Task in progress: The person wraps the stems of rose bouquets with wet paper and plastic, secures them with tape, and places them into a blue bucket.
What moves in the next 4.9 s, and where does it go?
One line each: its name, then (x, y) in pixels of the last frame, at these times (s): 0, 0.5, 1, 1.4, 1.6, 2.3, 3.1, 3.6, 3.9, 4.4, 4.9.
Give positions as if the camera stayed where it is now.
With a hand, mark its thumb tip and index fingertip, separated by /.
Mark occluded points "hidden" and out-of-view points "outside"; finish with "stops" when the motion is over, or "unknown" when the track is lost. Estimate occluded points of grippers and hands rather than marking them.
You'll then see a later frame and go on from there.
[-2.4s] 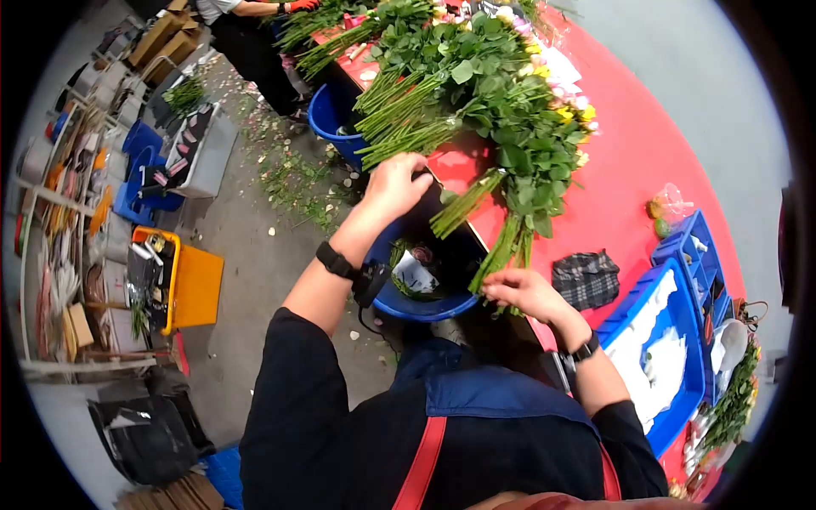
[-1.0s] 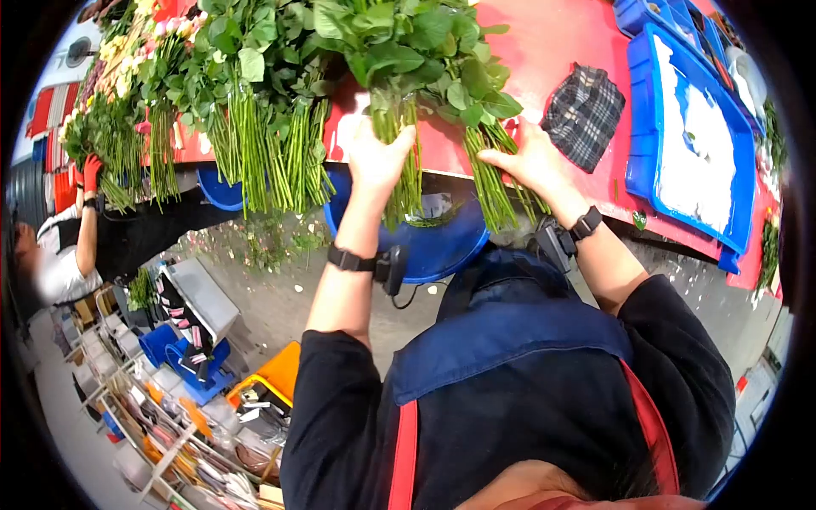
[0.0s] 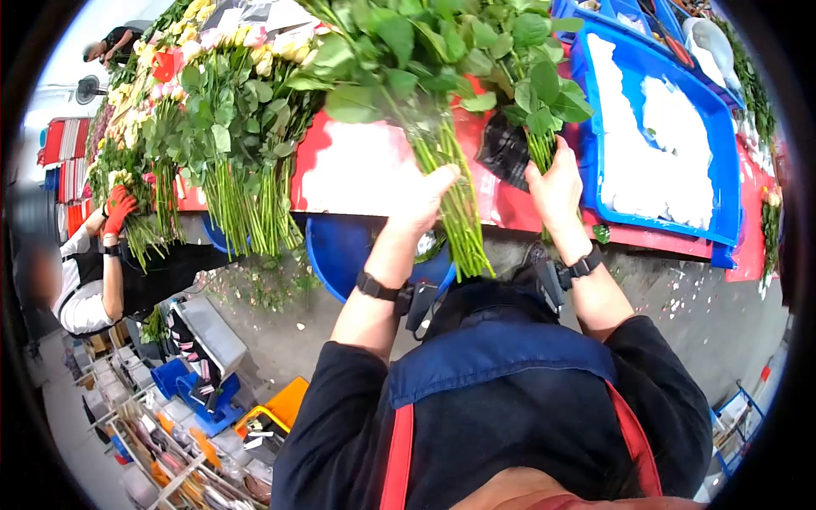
small rose bunch: (414, 96) (488, 117) (468, 129) (468, 129) (468, 129) (468, 129) (468, 129) (468, 129) (468, 129) hidden hidden
yellow and pink rose bunch: (533, 96) (542, 97) (513, 103) (513, 103) (513, 103) (513, 103) (513, 103) (513, 103) (513, 103) hidden hidden
large bundle of roses: (245, 134) (245, 134) (245, 134) (245, 134) (245, 134) (248, 148) (255, 132) (245, 135) (284, 108) (493, 74) (503, 92)
left hand: (453, 171)/(453, 158) (518, 174)/(513, 171) (429, 203)/(416, 203) (231, 235)/(223, 233) (236, 237)/(223, 234) (234, 211)/(238, 200) (238, 208)/(240, 196) (223, 215)/(225, 197) (257, 236)/(254, 212) (454, 207)/(456, 187) (493, 196)/(483, 176)
right hand: (534, 164)/(558, 136) (530, 161)/(552, 142) (424, 191)/(419, 176) (333, 255)/(335, 243) (353, 255)/(355, 247) (269, 200)/(271, 197) (251, 205)/(255, 194) (226, 215)/(233, 201) (268, 238)/(275, 209) (485, 215)/(509, 181) (523, 202)/(538, 177)

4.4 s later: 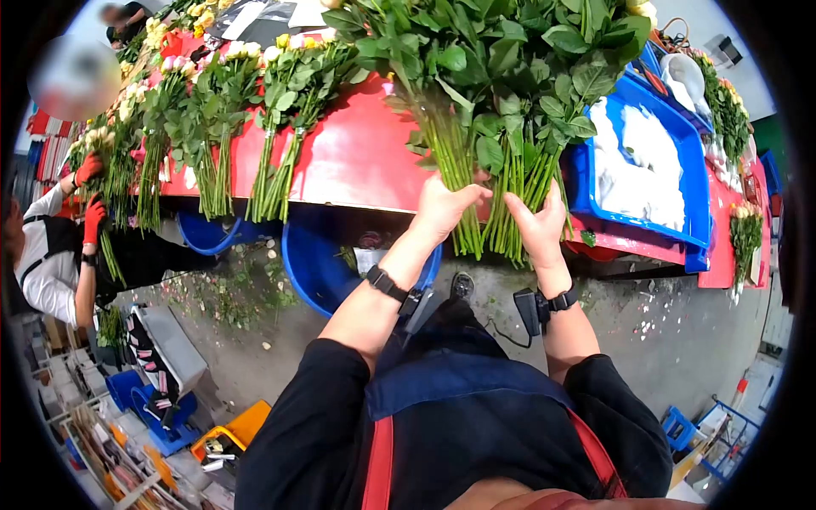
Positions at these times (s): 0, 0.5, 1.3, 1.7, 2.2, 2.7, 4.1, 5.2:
large bundle of roses: (504, 89) (503, 111) (532, 112) (532, 112) (532, 112) (532, 112) (532, 112) hidden
cream and yellow rose bunch: (291, 115) (291, 115) (291, 115) (287, 110) (286, 101) (366, 61) (518, 162) hidden
cream rose bouquet: (214, 127) (214, 127) (214, 127) (216, 128) (212, 122) (288, 106) (413, 135) (511, 389)
left hand: (479, 188)/(480, 172) (502, 191)/(491, 176) (224, 182)/(186, 186) (218, 188)/(198, 191) (207, 172)/(211, 171) (305, 199)/(303, 180) (483, 218)/(462, 218) (630, 368)/(628, 369)
right hand: (508, 195)/(528, 166) (530, 197)/(541, 177) (294, 187)/(324, 176) (254, 183)/(284, 147) (264, 166)/(275, 155) (350, 194)/(379, 149) (578, 321)/(579, 314) (657, 358)/(664, 334)

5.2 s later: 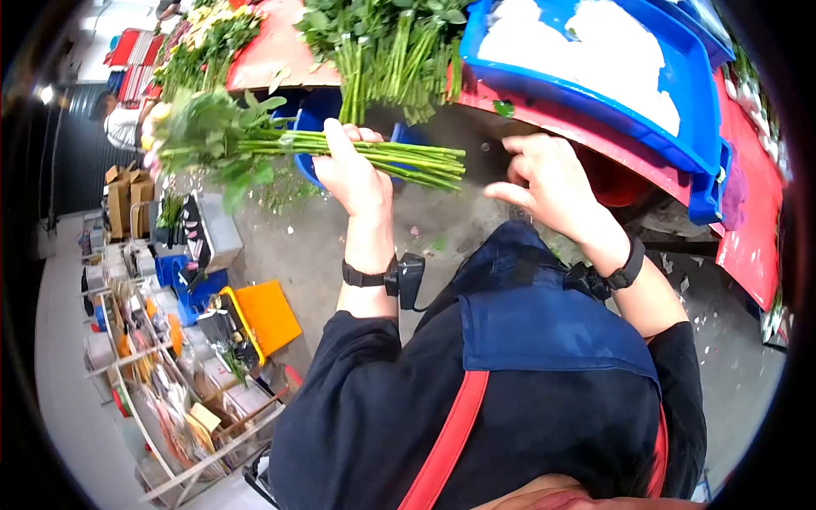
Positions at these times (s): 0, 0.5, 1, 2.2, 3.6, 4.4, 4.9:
cream rose bouquet: (274, 143) (468, 62) (539, 80) (576, 105) (583, 110) (612, 91) (626, 82)
white wet paper sheet: hidden hidden (607, 58) (633, 45) (630, 56) (621, 36) (622, 40)
left hand: (329, 121)/(344, 133) (535, 113)/(529, 81) (558, 75)/(548, 81) (603, 75)/(591, 79) (627, 89)/(614, 83) (620, 46)/(623, 68) (611, 39)/(625, 58)
right hand: (491, 200)/(516, 173) (558, 124)/(564, 117) (597, 71)/(601, 70) (637, 30)/(626, 33) (632, 59)/(622, 38) (641, 35)/(639, 11) (617, 40)/(604, 38)

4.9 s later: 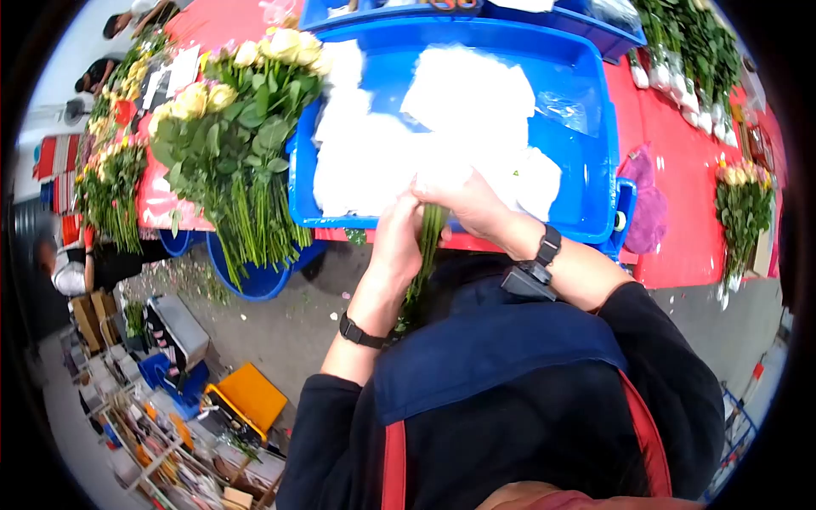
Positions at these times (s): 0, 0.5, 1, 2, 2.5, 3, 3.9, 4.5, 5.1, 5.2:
cream rose bouquet: (421, 274) (392, 264) (384, 261) (305, 337) (317, 339) (370, 343) (546, 359) (601, 394) (559, 400) (567, 408)
white wet paper sheet: (433, 172) (400, 160) (399, 172) (399, 189) (347, 171) (446, 187) (626, 302) (646, 334) (618, 337) (622, 340)
clear plastic bag: (565, 111) (565, 111) (568, 91) (364, 233) (306, 231) (418, 241) (632, 328) (657, 359) (631, 366) (635, 370)
strip of clear tape: hidden hidden hidden hidden hidden hidden hidden (624, 297) (610, 340) (603, 341)
left hand: (416, 185)/(442, 193) (399, 171)/(402, 180) (398, 186)/(405, 187) (398, 216)/(390, 207) (336, 196)/(350, 192) (435, 251)/(431, 228) (588, 316)/(579, 308) (619, 354)/(606, 346) (584, 354)/(576, 348) (587, 363)/(577, 357)
right hand: (420, 189)/(407, 183) (437, 198)/(439, 190) (547, 95)/(556, 99) (397, 209)/(394, 209) (359, 272)/(359, 267) (459, 245)/(448, 240) (623, 312)/(623, 309) (623, 311)/(625, 308) (621, 334)/(605, 317) (617, 337)/(602, 324)

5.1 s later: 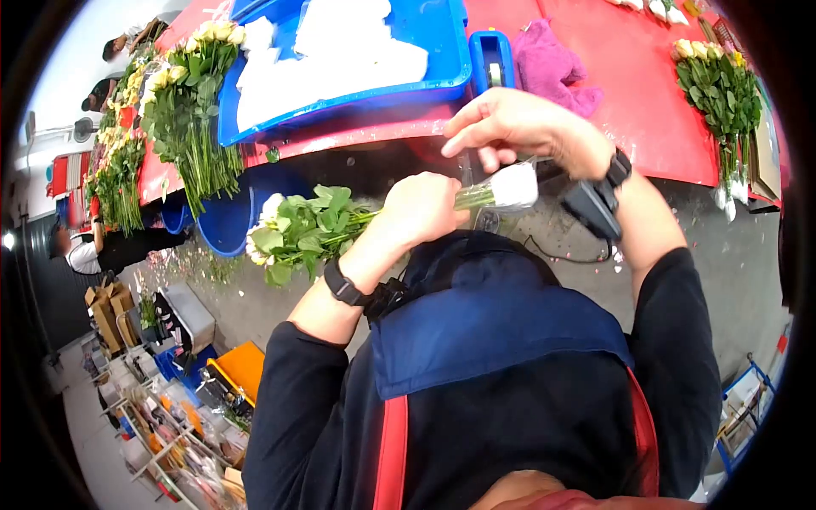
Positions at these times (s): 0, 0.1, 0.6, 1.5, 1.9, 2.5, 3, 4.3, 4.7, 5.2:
cream rose bouquet: (363, 223) (367, 228) (415, 150) (681, 95) (638, 54) stops
mixed rose bouquet: hidden hidden hidden hidden (177, 133) (143, 176) (176, 230) (237, 138) (236, 141) (239, 157)
white wet paper sheet: (513, 186) (512, 182) (573, 151) (698, 191) hidden hidden hidden hidden (646, 137) (646, 137)
clear plastic bag: (505, 189) (504, 186) (563, 149) (693, 180) hidden hidden hidden hidden (640, 125) (640, 125)
strip of clear tape: (467, 166) (467, 175) (532, 153) hidden hidden hidden hidden hidden hidden hidden
white wet paper sheet: hidden hidden hidden hidden hidden hidden hidden (267, 72) (320, 41) (232, 86)
left hand: (460, 209)/(447, 201) (458, 214)/(443, 209) (513, 157)/(502, 154) (270, 123)/(268, 123) (180, 161)/(177, 165) (146, 169)/(152, 173) (220, 196)/(209, 175) (249, 84)/(251, 87) (239, 96)/(238, 101) (262, 96)/(265, 89)
right hand: (469, 145)/(451, 138) (480, 163)/(458, 154) (549, 169)/(546, 135) (674, 146)/(690, 157) (501, 30)/(504, 10) (185, 206)/(190, 186) (238, 184)/(235, 174) (267, 71)/(268, 76) (332, 16)/(322, 19) (238, 89)/(228, 75)

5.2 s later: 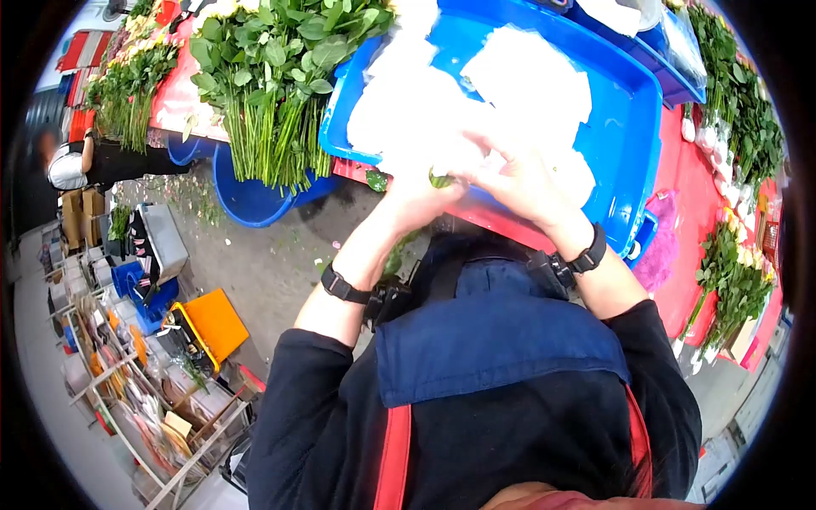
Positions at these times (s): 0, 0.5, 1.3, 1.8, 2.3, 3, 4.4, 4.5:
mixed rose bouquet: (405, 242) (419, 237) (413, 213) (382, 211) (408, 218) (446, 225) (427, 226) (415, 221)
white wet paper sheet: (453, 150) (446, 156) (455, 129) (430, 127) (452, 146) (497, 146) (462, 140) (449, 142)
left hand: (471, 178)/(471, 164) (438, 156)/(458, 176) (431, 137)/(446, 145) (399, 132)/(416, 150) (434, 152)/(446, 164) (484, 152)/(492, 167) (455, 155)/(464, 169) (447, 150)/(456, 166)
right hand: (460, 163)/(452, 126) (444, 165)/(437, 143) (448, 138)/(446, 132) (528, 169)/(536, 163) (576, 199)/(577, 197) (591, 179)/(612, 176) (454, 138)/(445, 144) (467, 137)/(458, 141)

